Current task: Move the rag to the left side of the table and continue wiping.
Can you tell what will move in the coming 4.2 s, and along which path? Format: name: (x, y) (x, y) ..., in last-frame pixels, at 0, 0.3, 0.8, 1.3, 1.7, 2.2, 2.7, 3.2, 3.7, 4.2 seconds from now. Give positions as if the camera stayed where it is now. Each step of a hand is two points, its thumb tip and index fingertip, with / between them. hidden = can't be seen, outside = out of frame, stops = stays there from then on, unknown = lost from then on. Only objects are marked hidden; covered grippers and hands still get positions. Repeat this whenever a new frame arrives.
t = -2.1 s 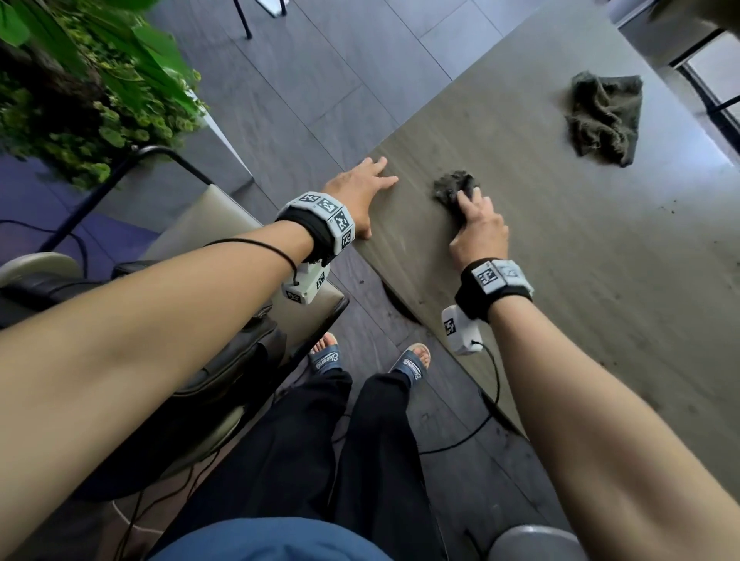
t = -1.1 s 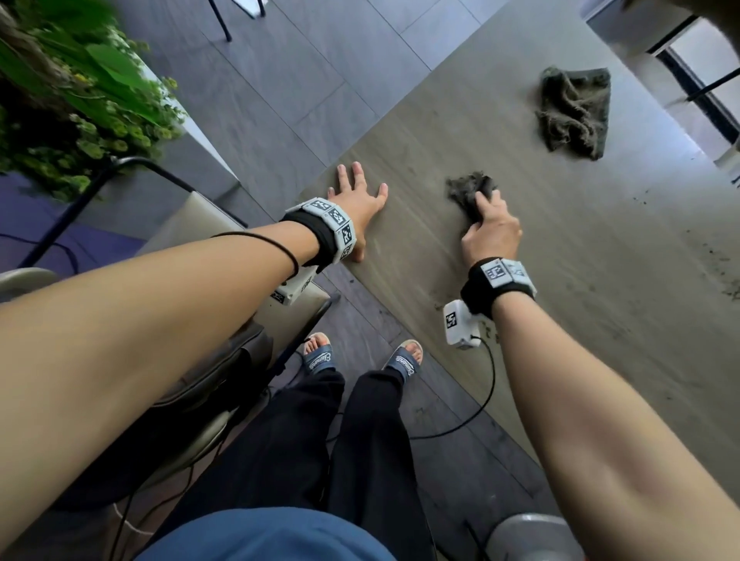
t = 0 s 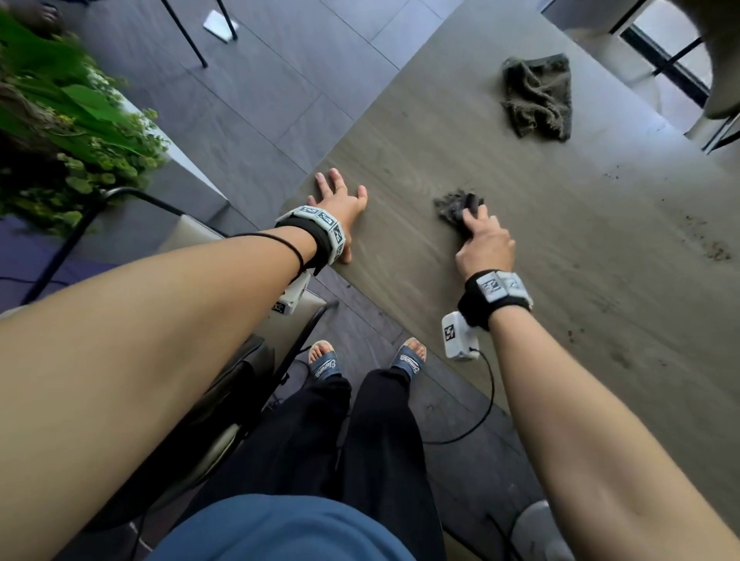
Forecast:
small dark gray rag: (459, 209) (393, 298) (461, 237) (393, 301) (425, 279) (412, 275) (459, 262) (482, 282) (390, 382) (508, 273)
left hand: (345, 261)/(355, 190) (346, 260)/(355, 191) (347, 263)/(357, 189) (347, 264)/(356, 188) (346, 263)/(359, 189) (364, 277)/(383, 213) (376, 283)/(393, 215) (414, 309)/(442, 243) stops
right hand: (471, 248)/(463, 213) (410, 345)/(388, 316) (485, 258)/(469, 232) (412, 342)/(390, 314) (441, 316)/(431, 284) (426, 314)/(413, 282) (470, 296)/(463, 266) (495, 311)/(485, 286) (411, 405)/(393, 386) (510, 302)/(509, 275)

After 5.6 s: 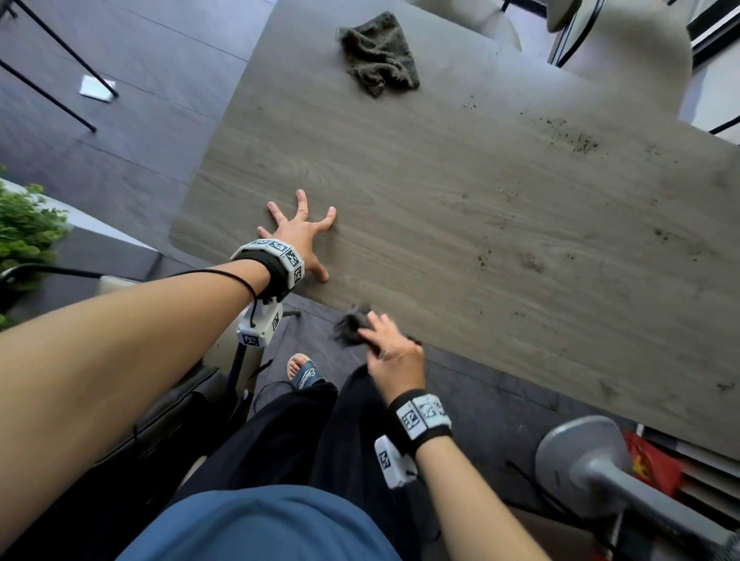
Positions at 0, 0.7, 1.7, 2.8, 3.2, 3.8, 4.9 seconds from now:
small dark gray rag: (356, 326) (420, 268) (380, 304) (401, 302) (440, 261) (488, 177) (474, 138)
left hand: (328, 282)/(336, 216) (329, 281)/(336, 215) (329, 282)/(336, 215) (362, 275)/(363, 198) (413, 253)/(386, 179) (432, 241)/(393, 162) (429, 239)/(389, 159)
right hand: (369, 356)/(356, 333) (429, 299)/(423, 273) (391, 337)/(381, 311) (427, 331)/(412, 304) (463, 288)/(452, 260) (508, 200)/(494, 177) (496, 156)/(473, 140)

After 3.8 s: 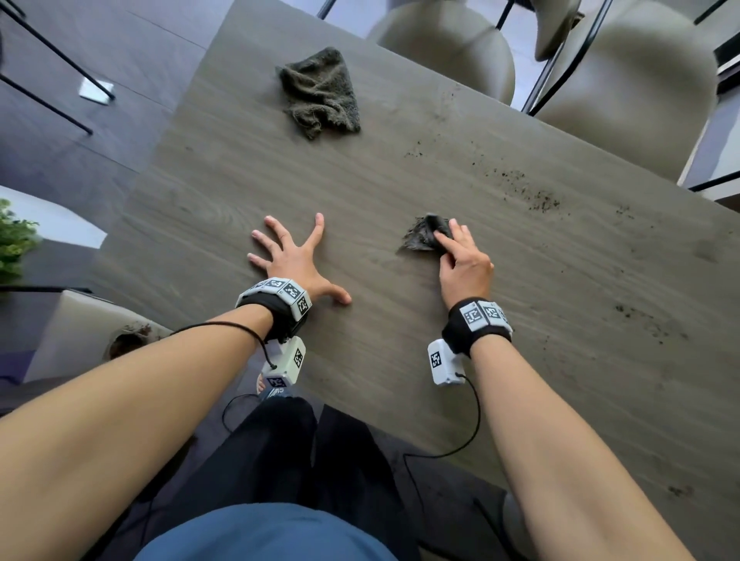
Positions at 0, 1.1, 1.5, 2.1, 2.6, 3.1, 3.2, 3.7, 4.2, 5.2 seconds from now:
small dark gray rag: (428, 234) (416, 190) (379, 218) (383, 215) (424, 158) (405, 168) (380, 188) (374, 211) (391, 140) (390, 103)
left hand: (354, 303)/(321, 213) (353, 299)/(317, 210) (354, 297)/(316, 208) (360, 243)/(352, 159) (366, 245)/(360, 154) (366, 246)/(360, 154) (365, 245)/(359, 155) (346, 219)/(355, 153) (368, 244)/(349, 148) (368, 242)/(354, 148)
right hand: (448, 261)/(435, 234) (438, 211)/(417, 190) (398, 248)/(384, 221) (401, 255)/(386, 220) (450, 191)/(430, 159) (432, 202)/(415, 168) (404, 219)/(387, 189) (371, 246)/(354, 219) (408, 172)/(394, 141) (401, 124)/(386, 101)

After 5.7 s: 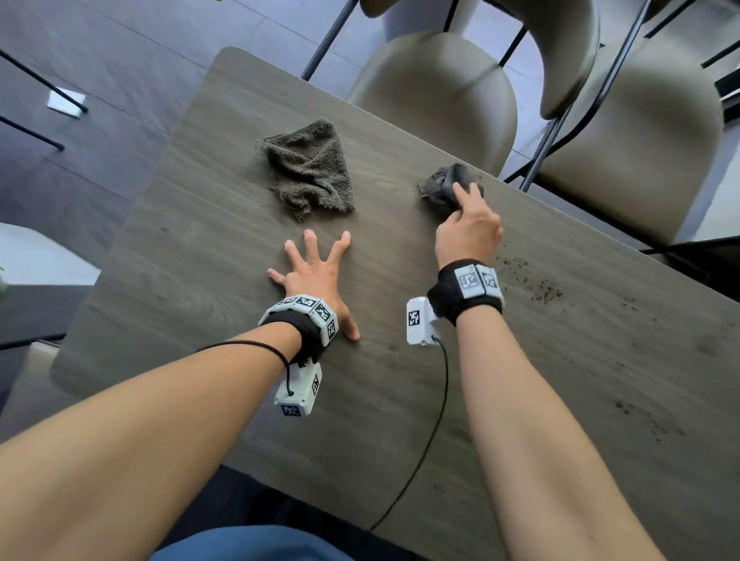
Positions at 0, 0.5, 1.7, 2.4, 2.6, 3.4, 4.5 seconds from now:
small dark gray rag: (449, 186) (392, 149) (458, 193) (445, 225) (432, 282) (507, 175) (469, 161)
left hand: (361, 341)/(348, 234) (364, 340)/(348, 235) (383, 327)/(349, 234) stops
right hand: (465, 218)/(457, 182) (403, 161)/(397, 142) (469, 217)/(448, 184) (467, 255)/(453, 221) (427, 314)/(414, 280) (535, 197)/(517, 170) (489, 170)/(475, 156)

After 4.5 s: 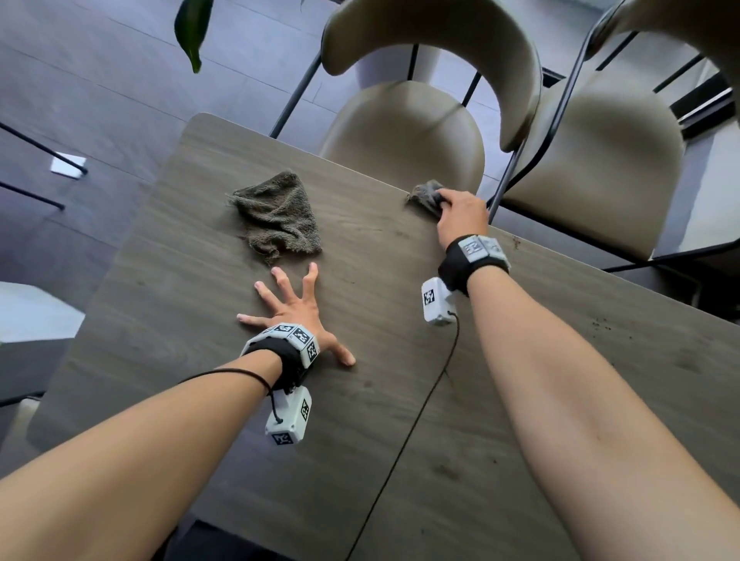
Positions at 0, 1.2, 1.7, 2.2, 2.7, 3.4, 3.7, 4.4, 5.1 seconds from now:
small dark gray rag: (429, 198) (472, 239) (467, 240) (453, 241) (477, 240) (500, 268) (518, 218) (472, 291) (488, 263)
left hand: (356, 364)/(313, 262) (414, 344)/(411, 248) stops
right hand: (448, 205)/(435, 193) (493, 267)/(473, 235) (486, 274)/(471, 239) (456, 267)/(437, 235) (492, 271)/(479, 238) (510, 301)/(495, 264) (538, 242)/(524, 218) (471, 319)/(459, 284) (505, 297)/(491, 263)

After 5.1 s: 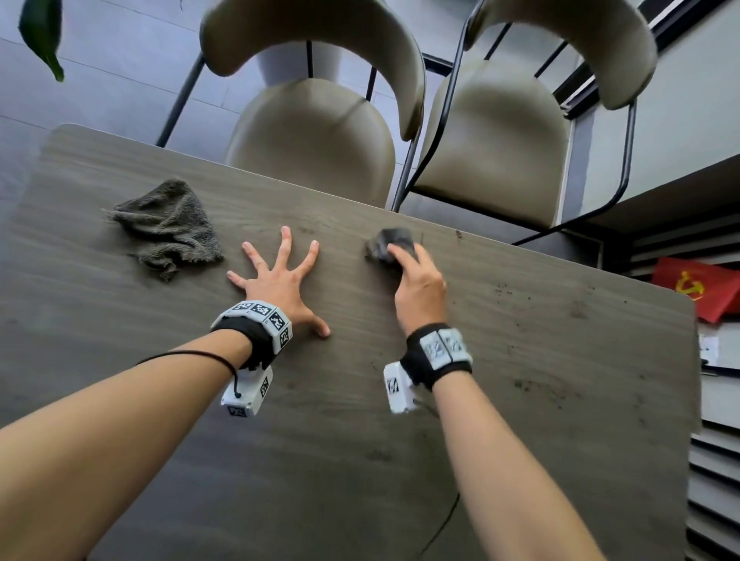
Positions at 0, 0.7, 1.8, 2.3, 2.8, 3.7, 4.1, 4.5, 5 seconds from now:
small dark gray rag: (391, 248) (446, 255) (439, 238) (419, 225) (373, 307) (326, 315) (349, 384) (398, 241) (365, 403)
left hand: (335, 338)/(321, 242) (347, 336)/(318, 241) (348, 336)/(317, 243) (347, 337)/(317, 243) (345, 334)/(316, 243) (287, 319)/(280, 277) (329, 348)/(293, 269) stops
right hand: (411, 278)/(393, 248) (456, 287)/(444, 250) (445, 267)/(428, 236) (429, 256)/(412, 218) (370, 344)/(354, 316) (335, 339)/(304, 306) (371, 409)/(333, 380) (416, 259)/(403, 233) (371, 433)/(352, 403)

